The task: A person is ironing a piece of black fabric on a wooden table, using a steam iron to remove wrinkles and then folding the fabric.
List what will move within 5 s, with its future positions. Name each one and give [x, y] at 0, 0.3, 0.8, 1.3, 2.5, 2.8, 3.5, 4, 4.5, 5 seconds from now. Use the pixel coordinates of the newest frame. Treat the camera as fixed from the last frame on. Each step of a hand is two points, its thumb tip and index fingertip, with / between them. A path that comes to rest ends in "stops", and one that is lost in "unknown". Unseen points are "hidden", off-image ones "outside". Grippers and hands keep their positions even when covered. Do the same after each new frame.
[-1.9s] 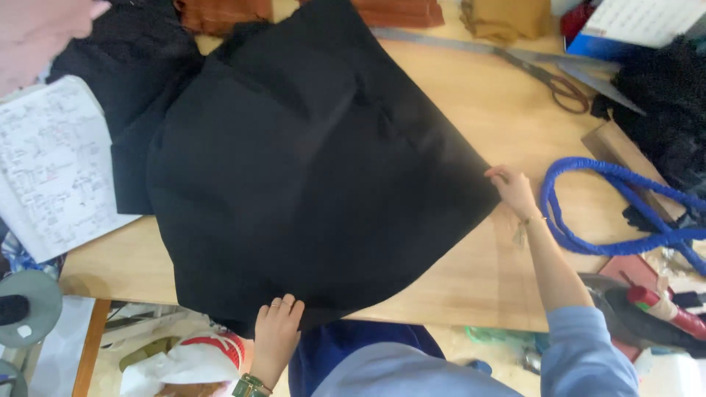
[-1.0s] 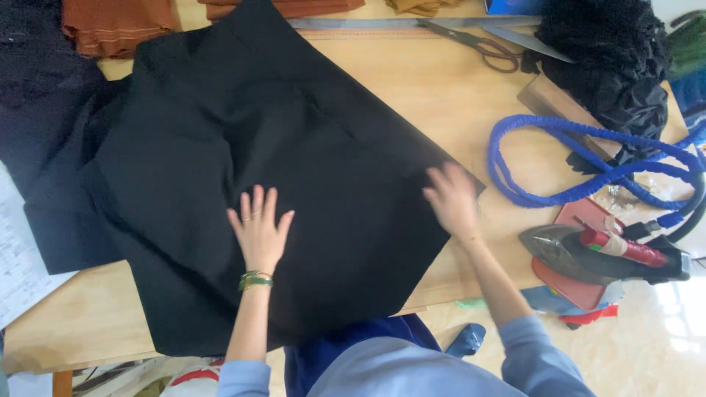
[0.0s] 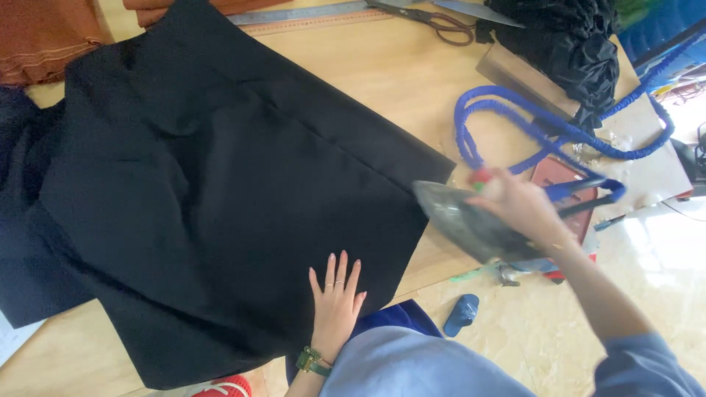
steam iron with red handle and blue hose: [491, 221] [402, 200] [390, 147] [414, 197] [418, 189] [418, 202] [321, 128] [311, 119] [365, 177] [333, 156]
left hand: [366, 293]/[359, 260] [364, 302]/[361, 269] [367, 302]/[360, 272] [377, 299]/[374, 281] [378, 298]/[373, 275] [376, 298]/[373, 275] [367, 299]/[362, 280] [362, 297]/[355, 278] stops
right hand: [469, 202]/[485, 174] [381, 189]/[392, 162] [368, 119]/[392, 117] [393, 183]/[415, 170] [396, 172]/[416, 168] [397, 188]/[417, 175] [288, 103]/[316, 96] [278, 90]/[306, 87] [343, 166]/[363, 141] [307, 142]/[333, 128]

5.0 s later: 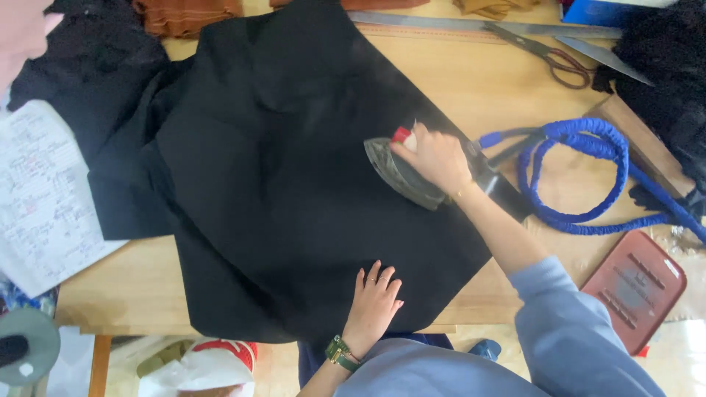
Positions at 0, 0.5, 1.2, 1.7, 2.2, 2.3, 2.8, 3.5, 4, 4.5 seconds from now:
steam iron with red handle and blue hose: [417, 168] [406, 121] [430, 169] [453, 223] [452, 220] [452, 219] [451, 221] [449, 217] [458, 181] [510, 248]
left hand: [399, 302]/[396, 288] [412, 309]/[402, 295] [150, 396]/outside outside outside outside outside [375, 302]/[361, 272] [426, 288]/[412, 259] [421, 282]/[403, 256]
right hand: [392, 146]/[420, 139] [375, 88]/[406, 88] [403, 149]/[431, 137] [434, 213]/[466, 203] [436, 207]/[469, 201] [436, 207]/[468, 198] [437, 209]/[468, 203] [425, 202]/[448, 180] [431, 177]/[450, 155] [501, 282]/[502, 247]

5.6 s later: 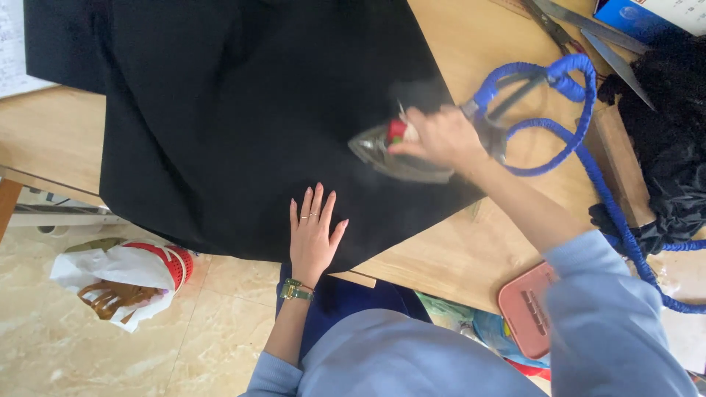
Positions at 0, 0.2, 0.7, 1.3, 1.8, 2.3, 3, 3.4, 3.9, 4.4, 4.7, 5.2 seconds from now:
steam iron with red handle and blue hose: [419, 149] [408, 106] [401, 106] [440, 199] [442, 196] [445, 197] [385, 109] [362, 26] outside outside outside outside
left hand: [347, 220]/[335, 192] [346, 221]/[334, 193] [345, 222]/[332, 195] [349, 219]/[346, 192] [347, 218]/[338, 189] [348, 218]/[340, 191] [304, 127]/[294, 110] [282, 39]/[269, 15] [268, 14]/outside [268, 14]/outside [264, 14]/outside [253, 14]/outside
right hand: [394, 153]/[417, 124] [373, 94]/[408, 71] [369, 88]/[398, 75] [430, 231]/[433, 197] [429, 232]/[436, 195] [424, 229]/[438, 197] [357, 93]/[386, 84] outside outside outside outside outside

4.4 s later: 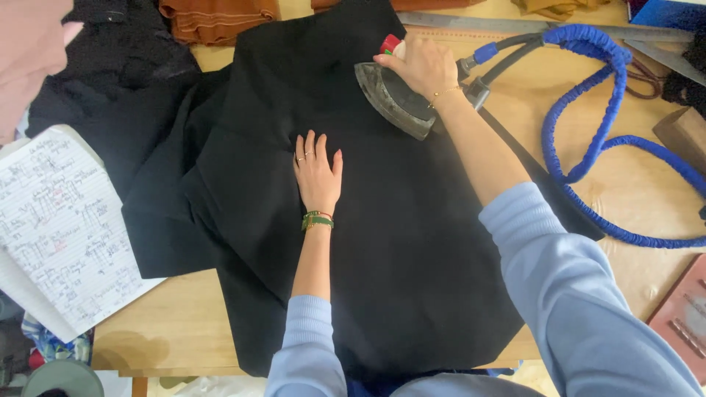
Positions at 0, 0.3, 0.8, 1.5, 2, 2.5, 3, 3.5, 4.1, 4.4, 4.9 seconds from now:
steam iron with red handle and blue hose: [408, 93] [402, 104] [399, 109] [452, 108] [502, 204] [530, 200] [557, 265] [588, 289] [596, 301] [581, 263] [570, 264]
left hand: [337, 150]/[324, 137] [333, 151]/[324, 138] [323, 156]/[314, 140] [324, 155]/[316, 139] [324, 155]/[316, 140] [447, 244]/[427, 216] [466, 326]/[444, 299] [467, 327]/[447, 300] stops
right hand: [377, 55]/[407, 52] [372, 66]/[398, 62] [366, 68]/[400, 71] [432, 63]/[459, 73] [477, 182]/[508, 174] [503, 184]/[529, 170] [531, 293]/[536, 260] [585, 335]/[568, 290] [587, 345]/[577, 301] [560, 298]/[564, 258] [553, 296]/[553, 258]

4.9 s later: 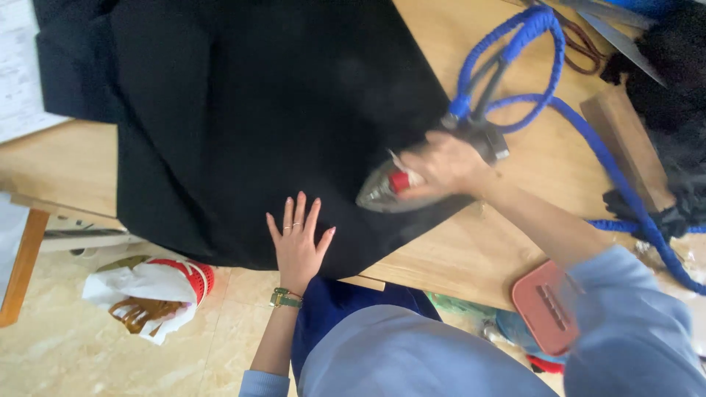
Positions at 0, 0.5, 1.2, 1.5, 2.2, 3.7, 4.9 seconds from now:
steam iron with red handle and blue hose: [425, 173] [446, 205] [399, 142] [395, 84] [418, 140] [401, 201] [538, 279]
left hand: [335, 228]/[320, 199] [333, 228]/[319, 199] [331, 226]/[309, 197] [327, 226]/[306, 198] [334, 226]/[319, 195] [314, 235]/[294, 207] [316, 239]/[295, 208]
right hand: [401, 200]/[413, 167] [430, 241]/[438, 208] [370, 132]/[400, 121] [376, 45]/[409, 56] [400, 112]/[433, 117] [374, 225]/[391, 202] [542, 270]/[516, 261]

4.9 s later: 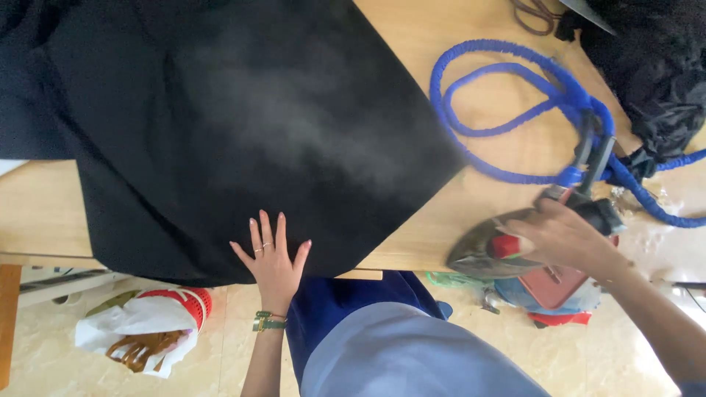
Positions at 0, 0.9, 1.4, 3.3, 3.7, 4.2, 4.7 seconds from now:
black fabric garment: [243, 121] [243, 121] [250, 131] outside [213, 161] [238, 179] [231, 157]
steam iron with red handle and blue hose: [529, 240] [574, 257] [574, 257] [574, 257] [574, 257] [574, 257] [577, 247]
left hand: [308, 241]/[281, 214] [276, 267]/[261, 246] [231, 265]/[230, 261] outside [193, 321]/[205, 317] [253, 343]/[264, 343] [285, 266]/[280, 261]
right hand: [532, 231]/[506, 226] [459, 143]/[460, 124] [447, 147]/[457, 153] unknown

